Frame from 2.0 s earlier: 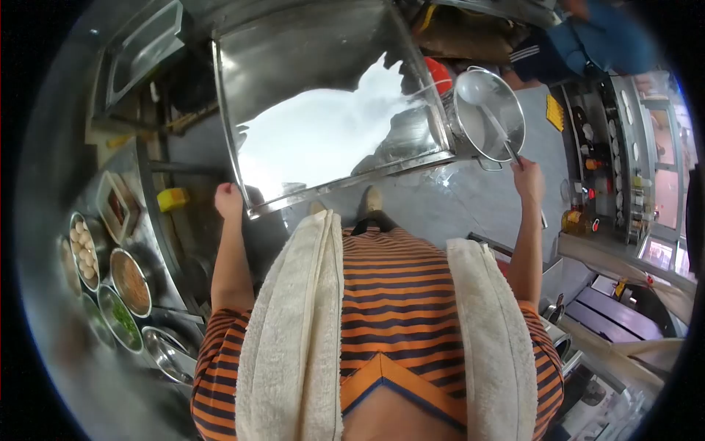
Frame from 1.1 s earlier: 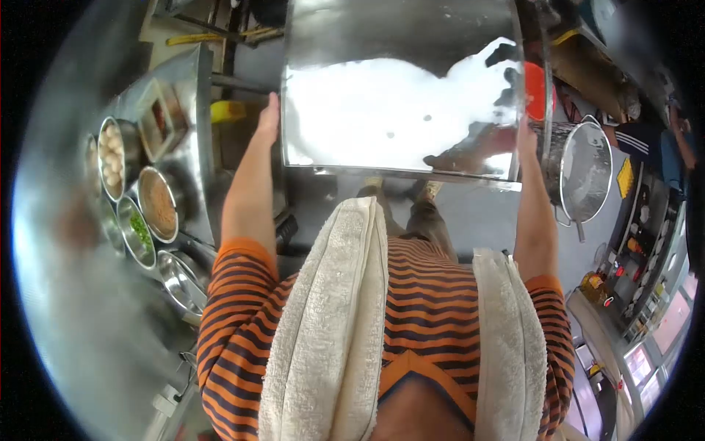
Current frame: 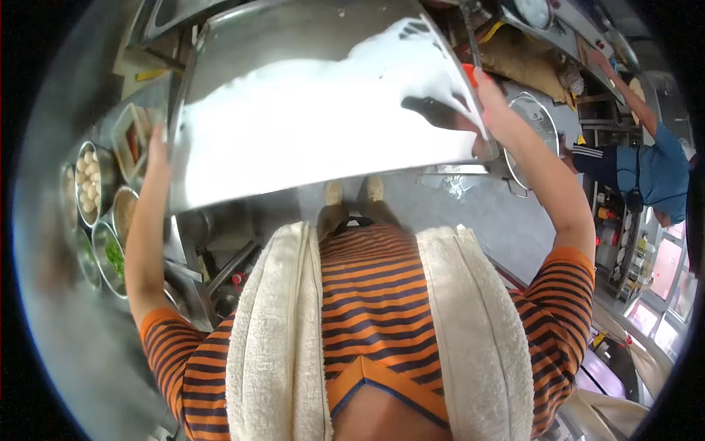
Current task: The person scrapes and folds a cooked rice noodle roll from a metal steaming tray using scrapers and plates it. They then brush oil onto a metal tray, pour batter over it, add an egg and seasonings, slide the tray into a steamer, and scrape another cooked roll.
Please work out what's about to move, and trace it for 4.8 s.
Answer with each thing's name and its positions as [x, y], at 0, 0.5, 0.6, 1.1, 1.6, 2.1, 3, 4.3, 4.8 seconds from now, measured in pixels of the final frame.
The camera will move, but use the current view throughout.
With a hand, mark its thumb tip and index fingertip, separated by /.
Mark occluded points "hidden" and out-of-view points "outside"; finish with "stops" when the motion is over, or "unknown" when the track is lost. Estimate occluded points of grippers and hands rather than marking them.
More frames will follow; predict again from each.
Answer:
metal steaming tray (raw batter): [325, 101] [332, 100] [338, 89] [365, 82] [350, 67] [279, 70] [375, 48] [361, 65] [361, 65]
left hand: [157, 126]/[175, 132] [170, 130]/[194, 137] [186, 121]/[201, 129] [200, 109]/[215, 117] [205, 132]/[220, 135] [117, 102]/[140, 111] [210, 121]/[224, 122] [144, 244]/[145, 238] [174, 276]/[162, 273]
right hand: [478, 68]/[457, 77] [495, 90]/[470, 100] [509, 92]/[486, 102] [541, 99]/[517, 109] [504, 104]/[494, 119] [460, 78]/[446, 92] [549, 117]/[528, 121] [153, 98]/[153, 90] [92, 205]/[84, 200]

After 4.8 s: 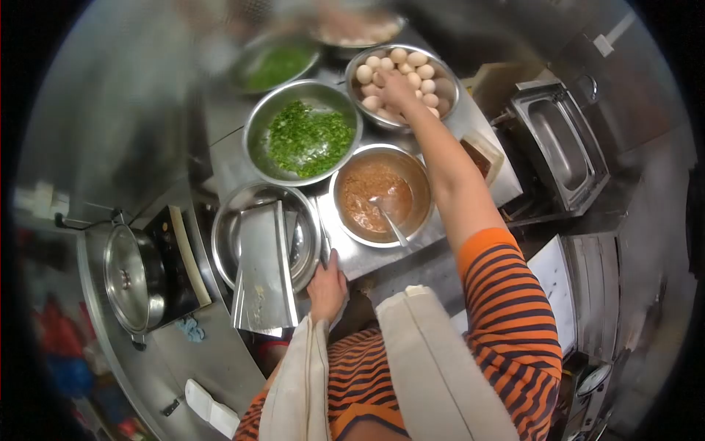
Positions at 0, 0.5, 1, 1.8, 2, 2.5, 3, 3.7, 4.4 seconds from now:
egg: hidden hidden [475, 152] [521, 314] [537, 359] [542, 388] [549, 399] hidden hidden
metal spoon: [389, 222] [389, 222] [389, 222] hidden hidden hidden hidden [393, 223] [502, 320]
left hand: [340, 277]/[335, 254] [349, 275]/[340, 257] [366, 276]/[366, 261] [517, 315]/[529, 308] [530, 358]/[540, 353] [548, 386]/[555, 383] [537, 359]/[544, 345] [372, 289]/[366, 281] [398, 287]/[398, 274]
right hand: [377, 90]/[380, 73] [373, 86]/[380, 70] [465, 156]/[480, 140] [524, 315]/[518, 308] [535, 363]/[539, 355] [538, 384]/[549, 380] [552, 402]/[552, 404] [421, 264]/[425, 253] [499, 344]/[496, 343]

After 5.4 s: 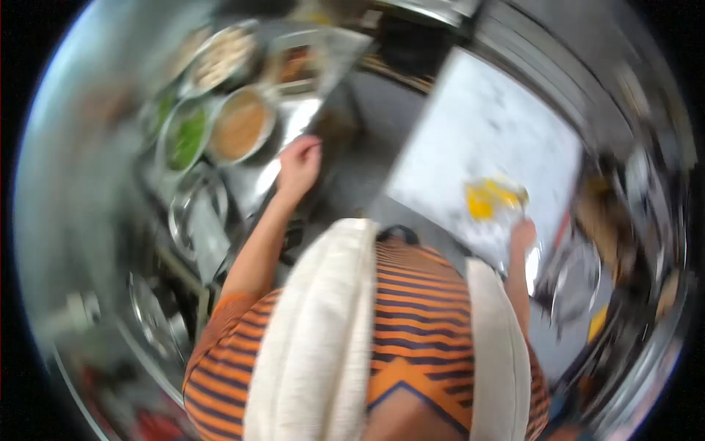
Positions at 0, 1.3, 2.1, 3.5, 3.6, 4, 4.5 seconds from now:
metal steaming tray (raw batter): [485, 160] [485, 160] [485, 160] [528, 109] [532, 97] hidden hidden
pinch of chopped scallions: hidden [279, 77] [561, 90] [561, 90] [561, 90] hidden hidden
left hand: [314, 147]/[315, 142] [284, 81]/[288, 72] [463, 145]/[464, 126] [481, 59]/[470, 62] [491, 87]/[479, 77] [254, 190]/[233, 197] [406, 196]/[412, 188]
right hand: [519, 218]/[520, 222] [321, 100]/[317, 111] [558, 226]/[563, 222] [603, 171]/[594, 172] [601, 158]/[596, 158] [522, 189]/[519, 189] [415, 178]/[411, 185]

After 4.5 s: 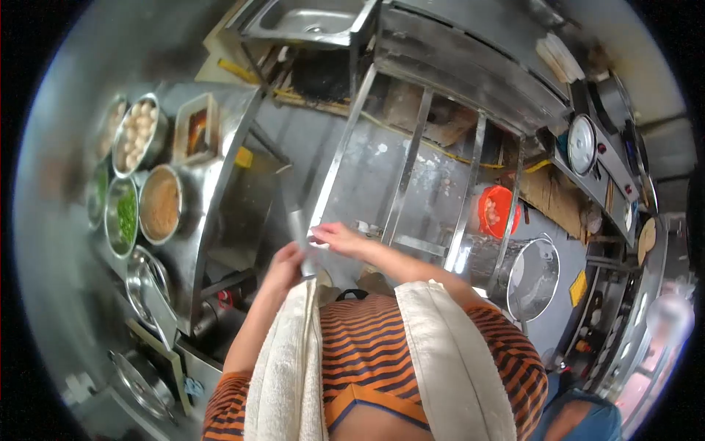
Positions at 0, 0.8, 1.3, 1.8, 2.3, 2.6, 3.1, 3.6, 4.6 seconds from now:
metal steaming tray (cooked noodle): hidden hidden [464, 89] [440, 157] [424, 181] stops
slim metal tray-pulling tool: [297, 229] [458, 86] [483, 152] [433, 280] [338, 257] [184, 255] hidden hidden hidden
wide metal scraper: [161, 309] [161, 309] [161, 309] [161, 309] [161, 309] [164, 308] [228, 228] [447, 267] [488, 181]
wide metal scraper: hidden hidden hidden hidden hidden hidden [200, 285] [375, 245] [417, 147]
cooked rice noodle sheet with egg: hidden hidden [437, 183] [437, 183] [437, 183] [437, 183] [437, 183] [437, 183] [453, 160]
left hand: [305, 252]/[312, 242] [281, 270]/[278, 264] [274, 238]/[277, 228] [234, 263]/[238, 253] [149, 288]/[142, 281] [152, 302]/[154, 306] [204, 272]/[206, 253] [364, 240]/[365, 236] [397, 145]/[399, 144]
right hand: [315, 229]/[316, 236] [458, 69]/[455, 78] [477, 170]/[482, 177] [420, 292]/[425, 296] [343, 285]/[354, 285] [194, 262]/[197, 256] [250, 237]/[254, 242] [461, 275]/[468, 273] [510, 203]/[509, 202]

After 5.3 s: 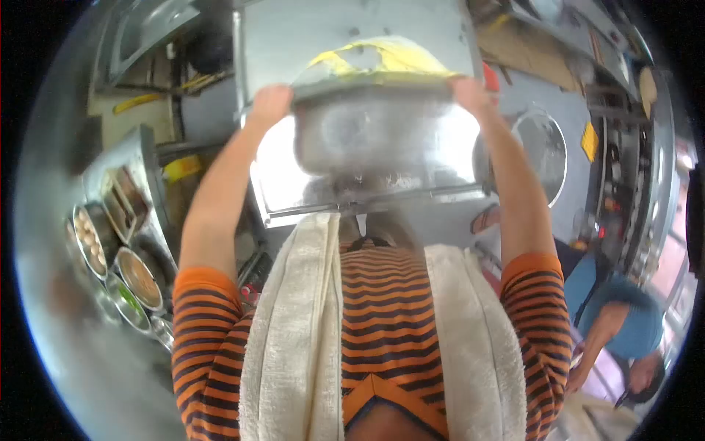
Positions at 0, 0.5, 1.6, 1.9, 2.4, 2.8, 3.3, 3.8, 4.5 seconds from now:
wide metal scraper: [424, 84] [435, 172] [345, 61] [401, 69] [428, 66] outside [485, 118] [452, 17] [381, 46]
wide metal scraper: [314, 94] [319, 145] [278, 23] [296, 60] [318, 70] outside [373, 17] [421, 10] [262, 164]
cooked rice noodle sheet with egg: [369, 50] [358, 48] [361, 35] [370, 36] [372, 37] [364, 3] outside outside outside
left hand: [283, 101]/[285, 97] [296, 162]/[297, 148] [260, 41]/[252, 44] [267, 85]/[260, 85] [294, 86]/[299, 67] outside [359, 34]/[353, 26] [419, 14]/[414, 8] [274, 176]/[268, 173]
right hand: [458, 90]/[455, 89] [454, 176]/[448, 161] [383, 55]/[384, 55] [440, 79]/[436, 77] [441, 68]/[435, 54] outside [487, 134]/[497, 126] [455, 14]/[459, 11] [389, 46]/[394, 44]

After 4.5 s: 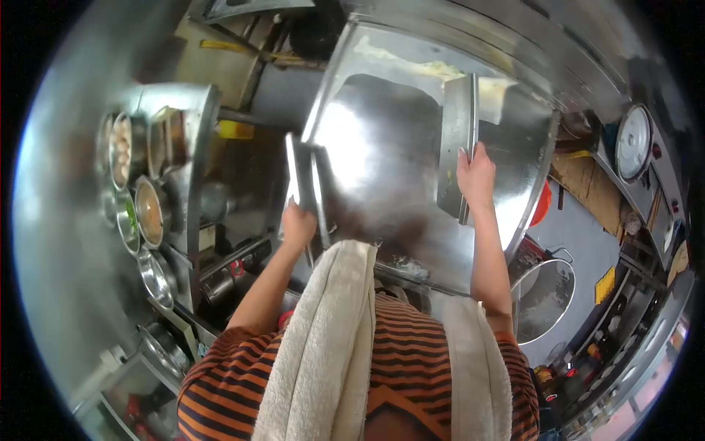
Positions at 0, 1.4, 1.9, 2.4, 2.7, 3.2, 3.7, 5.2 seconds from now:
metal steaming tray (cooked noodle): [424, 154] [424, 154] [424, 154] [424, 154] [424, 154] [424, 154] [424, 154] [419, 169]
wide metal scraper: [458, 146] [444, 141] [412, 124] [405, 78] [476, 120] [501, 126] [499, 88] [463, 84]
wide metal scraper: [302, 193] [304, 158] [320, 106] [372, 75] [443, 84] [412, 70] hidden hidden
cooked rice noodle sheet with egg: [432, 72] [432, 72] [432, 72] [450, 79] [456, 79] [464, 82] [471, 86] [455, 116]
left hand: [307, 210]/[303, 204] [301, 190]/[298, 185] [322, 118]/[310, 106] [371, 77]/[371, 73] [436, 95]/[436, 85] [399, 78]/[400, 70] [360, 261]/[366, 256] [354, 270]/[355, 270]
right hand: [465, 152]/[471, 152] [447, 149]/[456, 153] [416, 127]/[425, 130] [407, 77]/[414, 76] [480, 122]/[487, 127] [506, 134]/[513, 137] [512, 99]/[513, 99] [483, 97]/[484, 93]

